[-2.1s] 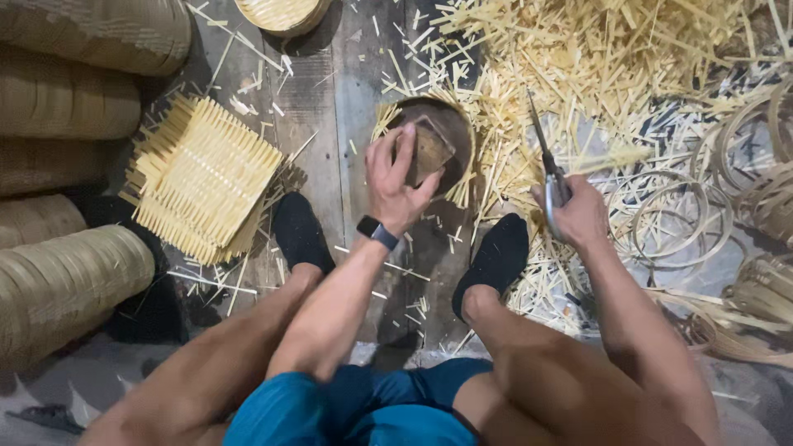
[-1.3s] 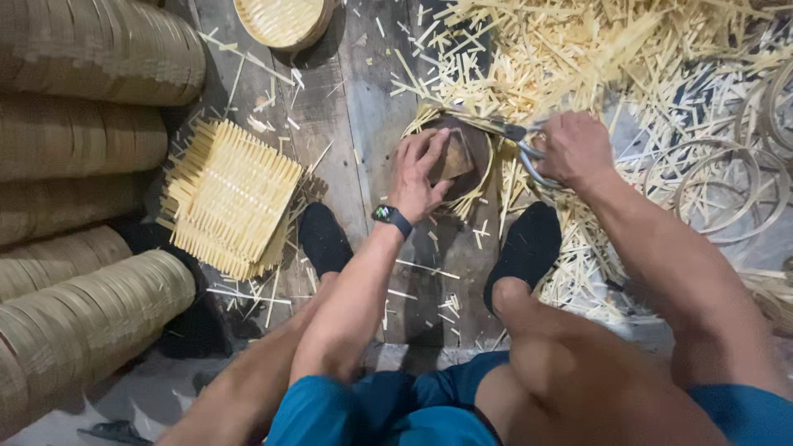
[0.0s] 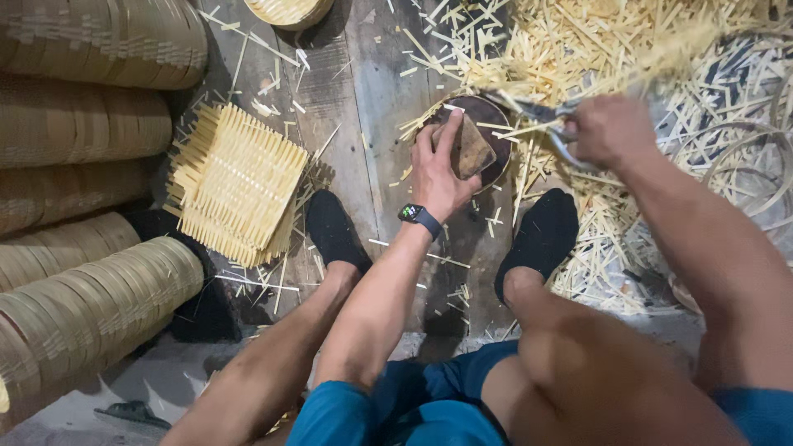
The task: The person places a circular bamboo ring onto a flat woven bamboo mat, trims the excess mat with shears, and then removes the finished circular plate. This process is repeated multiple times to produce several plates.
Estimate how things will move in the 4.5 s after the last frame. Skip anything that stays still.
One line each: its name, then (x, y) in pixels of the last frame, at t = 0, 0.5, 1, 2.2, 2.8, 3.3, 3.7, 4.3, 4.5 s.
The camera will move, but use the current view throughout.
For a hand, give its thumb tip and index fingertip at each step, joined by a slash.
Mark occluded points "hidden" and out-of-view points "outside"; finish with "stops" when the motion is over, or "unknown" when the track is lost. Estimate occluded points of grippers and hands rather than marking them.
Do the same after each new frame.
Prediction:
large metal shears: (543, 114) (543, 119) (537, 127) (539, 130) (535, 121) (525, 121) (537, 113) (533, 116) (589, 80)
round wooden mold with block handle: (470, 144) (454, 144) (463, 145) (456, 147) (444, 147) (457, 148) stops
round woven bamboo plate: (467, 146) (454, 143) (461, 144) (454, 146) (443, 146) (454, 147) stops
left hand: (476, 180)/(458, 112) (480, 172)/(435, 115) (466, 175)/(454, 114) (449, 176)/(467, 119) (472, 167)/(415, 117) (472, 174)/(433, 116) (458, 183)/(448, 115) (460, 194)/(472, 122) (462, 195)/(469, 123)
right hand: (559, 135)/(588, 138) (559, 133)/(593, 125) (543, 147)/(583, 130) (546, 149)/(575, 153) (551, 131)/(584, 121) (541, 135)/(576, 115) (553, 129)/(578, 109) (564, 127)/(580, 126) (583, 114)/(608, 109)

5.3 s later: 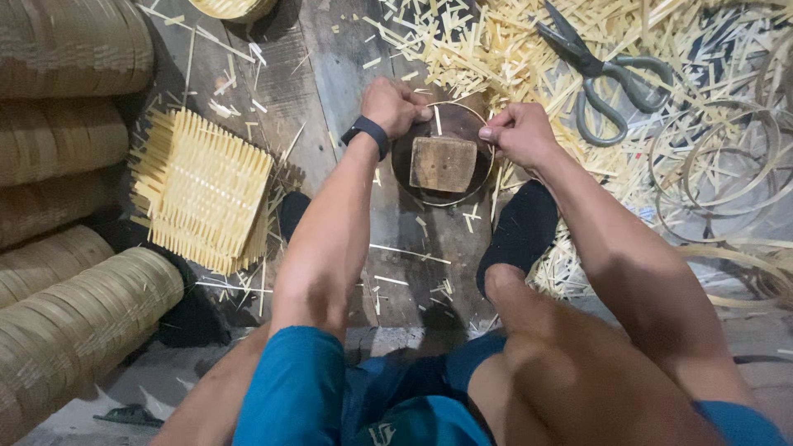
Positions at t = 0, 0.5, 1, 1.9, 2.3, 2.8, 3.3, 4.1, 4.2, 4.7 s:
round wooden mold with block handle: (444, 156) (445, 163) (443, 161) (488, 166) (573, 124) (555, 112) (548, 101) (410, 158) stops
round woven bamboo plate: (444, 155) (445, 161) (443, 162) (410, 169) (395, 154) outside outside (230, 10) stops
woven bamboo mat, shaped into a plate: (211, 188) (211, 188) (211, 188) (211, 188) (211, 188) (211, 188) (211, 188) (211, 188) (210, 194) (145, 183)
left hand: (426, 113)/(422, 104) (401, 160)/(402, 155) (422, 191)/(429, 187) (359, 144)/(373, 158) (451, 169)/(429, 146) (253, 25)/(261, 4) (248, 12)/outside (236, 199)/(211, 182) (240, 211)/(240, 209) (165, 220)/(166, 216)
right hand: (481, 131)/(489, 132) (489, 161)/(491, 163) (485, 173)/(490, 182) (511, 154)/(497, 133) (552, 138)/(605, 88) (540, 125)/(590, 71) (541, 120)/(585, 65) (466, 159)/(466, 162) (474, 163)/(471, 169) (485, 162)/(473, 169)

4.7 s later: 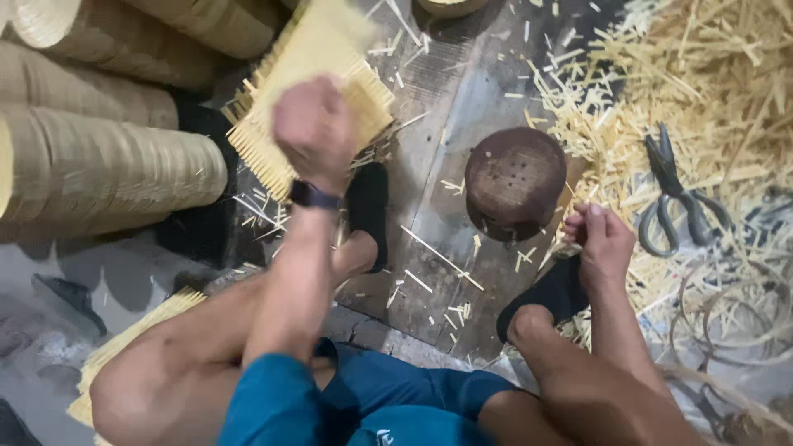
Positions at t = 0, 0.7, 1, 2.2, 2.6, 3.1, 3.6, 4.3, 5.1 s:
woven bamboo mat, shaped into a plate: (320, 62) (525, 170) (522, 164) (526, 182) stops
thin bamboo ring: hidden hidden hidden (570, 271) (551, 279) (627, 247) (758, 259) (569, 203) (527, 179)
left hand: (333, 98)/(336, 95) (469, 169)/(461, 156) (475, 162)/(463, 141) (552, 157)/(558, 176) (546, 171)/(537, 215) (527, 243)/(540, 202) (507, 297)/(507, 289) (515, 134)/(519, 161) (484, 156)/(482, 150)
right hand: (595, 204)/(574, 208) (570, 198)/(577, 196) (701, 224)/(711, 223) (601, 215)/(613, 208) (557, 215)/(579, 200) (736, 220)/(698, 254) outside/(785, 285) (666, 144)/(641, 173) (577, 184)/(585, 180)

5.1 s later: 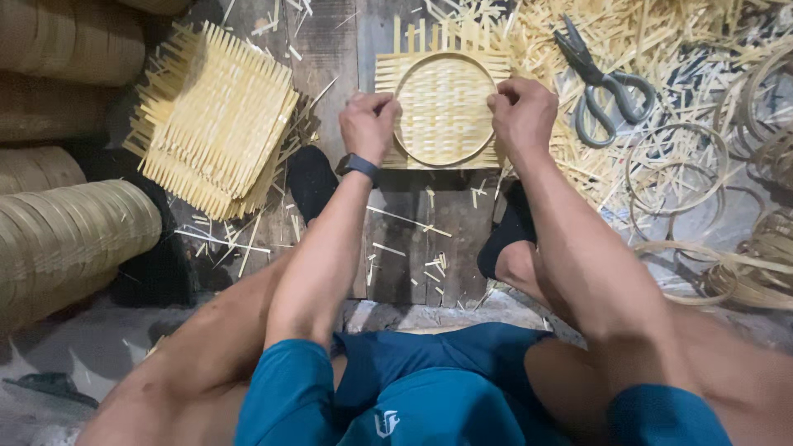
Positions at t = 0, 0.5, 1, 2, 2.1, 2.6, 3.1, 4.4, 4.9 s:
large metal shears: (597, 82) (597, 82) (597, 82) (597, 82) (597, 82) (597, 82) (597, 82) (535, 84) (551, 79)
round wooden mold with block handle: hidden hidden hidden hidden hidden hidden (456, 69) (470, 97) (476, 92)
woven bamboo mat, shaped into a plate: (444, 107) (444, 107) (444, 107) (468, 116) (464, 117) (449, 116) (459, 75) (469, 97) (476, 91)
thin bamboo ring: (445, 109) (446, 116) (447, 116) (467, 118) (463, 120) (449, 117) hidden hidden hidden
left hand: (394, 101)/(390, 95) (395, 105)/(390, 101) (400, 109)/(391, 107) (452, 61)/(451, 59) (455, 62)/(456, 59) (442, 56)/(441, 63) (453, 132)/(461, 115) (483, 131)/(454, 68) (463, 131)/(481, 66)
right hand: (494, 97)/(500, 91) (493, 102)/(502, 97) (497, 105)/(502, 101) (451, 168)/(451, 179) (454, 164)/(457, 181) (463, 51)/(475, 71) (681, 98)/(695, 106) (543, 110)/(574, 97) (557, 104)/(579, 101)

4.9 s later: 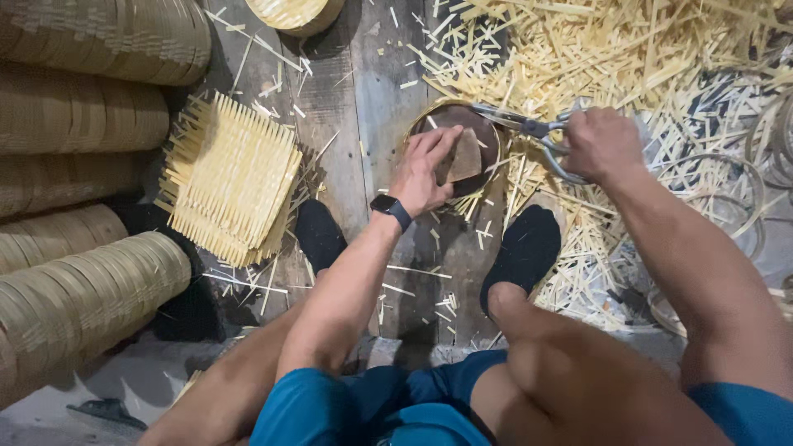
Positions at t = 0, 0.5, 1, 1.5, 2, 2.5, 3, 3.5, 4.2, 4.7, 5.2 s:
large metal shears: (535, 129) (528, 129) (525, 123) (537, 125) (521, 127) (523, 127) (556, 116) (615, 101) stops
round wooden mold with block handle: (456, 150) (461, 151) (459, 149) (460, 148) (464, 148) (466, 151) (467, 152) (476, 166) (474, 167) (476, 168) (546, 167)
woven bamboo mat, shaped into a plate: (455, 150) (457, 150) (457, 149) (458, 150) (461, 149) (462, 153) (464, 154) (475, 167) (472, 168) (469, 167) (430, 163)
left hand: (448, 185)/(458, 127) (476, 186)/(444, 119) (459, 190)/(468, 122) (463, 175)/(442, 112) (491, 164)/(435, 118) (484, 180)/(463, 114) (477, 190)/(463, 118) (454, 130)/(451, 124) (432, 187)/(429, 187) (435, 182)/(428, 176) (385, 139)/(388, 143)
right hand: (548, 148)/(572, 143) (541, 143)/(575, 121) (558, 135)/(581, 134) (551, 145)/(588, 130) (536, 143)/(570, 117) (556, 143)/(579, 135) (563, 140)/(583, 133) (513, 156)/(522, 147) (509, 188)/(514, 195) (506, 178)/(539, 141) (558, 168)/(554, 151)

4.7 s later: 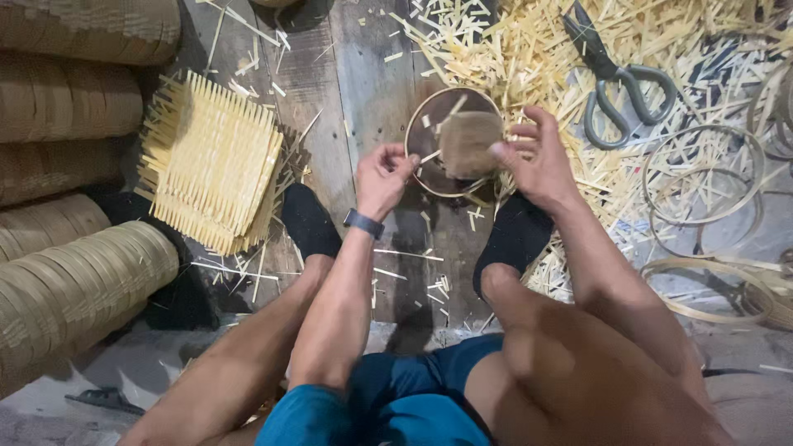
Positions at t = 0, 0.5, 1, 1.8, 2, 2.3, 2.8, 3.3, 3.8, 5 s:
round wooden mold with block handle: (461, 142) (533, 138) (551, 132) (549, 110) (492, 101) (423, 121) (408, 133) (408, 133) hidden hidden
woven bamboo mat, shaped into a plate: (455, 141) (414, 138) (397, 98) outside outside stops
square woven bamboo mat: (216, 157) (216, 157) (216, 157) (216, 157) (216, 157) (216, 157) (216, 157) (214, 160) (422, 129) (427, 115)
left hand: (420, 159)/(412, 153) (366, 115)/(370, 120) (420, 141)/(425, 116) outside (336, 22)/outside (390, 116)/(388, 104) (248, 180)/(215, 164) (239, 183)/(226, 179) (408, 207)/(418, 183) (343, 115)/(315, 102)
right hand: (492, 151)/(526, 111) (545, 138)/(541, 120) (563, 131)/(567, 113) (559, 119)/(570, 92) (522, 111)/(501, 105) (467, 112)/(460, 116) (488, 143)/(482, 147) (489, 145)/(482, 150) (469, 132)/(467, 126) (749, 133)/(783, 110)

